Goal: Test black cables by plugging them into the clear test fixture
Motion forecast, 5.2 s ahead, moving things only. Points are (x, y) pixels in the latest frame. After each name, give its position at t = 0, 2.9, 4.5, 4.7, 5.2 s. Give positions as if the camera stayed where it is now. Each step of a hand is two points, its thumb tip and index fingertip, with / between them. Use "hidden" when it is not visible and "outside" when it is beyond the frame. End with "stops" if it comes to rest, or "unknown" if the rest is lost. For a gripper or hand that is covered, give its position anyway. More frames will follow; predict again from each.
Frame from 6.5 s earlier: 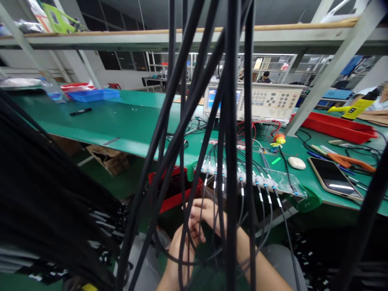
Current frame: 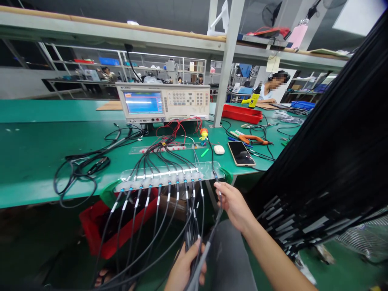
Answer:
right hand: (215, 183)/(217, 190) (217, 176)/(211, 183) (219, 180)/(212, 181) stops

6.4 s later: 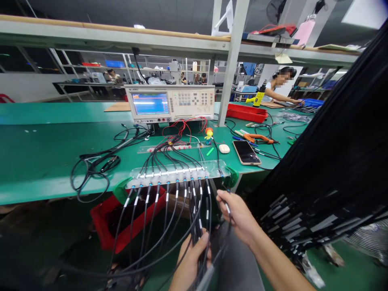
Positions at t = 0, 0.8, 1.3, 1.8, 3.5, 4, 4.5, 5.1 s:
right hand: (218, 187)/(218, 198) (225, 180)/(220, 185) (224, 178)/(219, 182) (225, 176)/(219, 181) (223, 178)/(219, 180) (223, 176)/(218, 178) (223, 175)/(218, 179) (220, 175)/(216, 181)

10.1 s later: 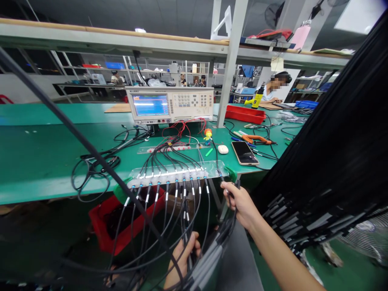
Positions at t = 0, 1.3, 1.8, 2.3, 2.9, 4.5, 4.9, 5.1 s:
bunch of black cables with gray sleeves: (203, 249) (199, 250) (200, 250) (197, 257) (197, 254) (201, 251) stops
right hand: (222, 182)/(222, 188) (222, 177)/(217, 182) (219, 175)/(216, 181) (213, 204)/(217, 216) (217, 187)/(213, 191) (225, 175)/(220, 181) (223, 174)/(218, 180) (222, 173)/(218, 180)

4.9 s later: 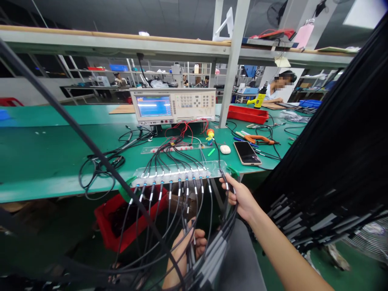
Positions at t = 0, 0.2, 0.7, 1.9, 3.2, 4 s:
right hand: (225, 173)/(220, 180) (225, 173)/(220, 180) (219, 185)/(220, 196) (227, 180)/(222, 181) (227, 176)/(223, 180) (226, 177)/(221, 180)

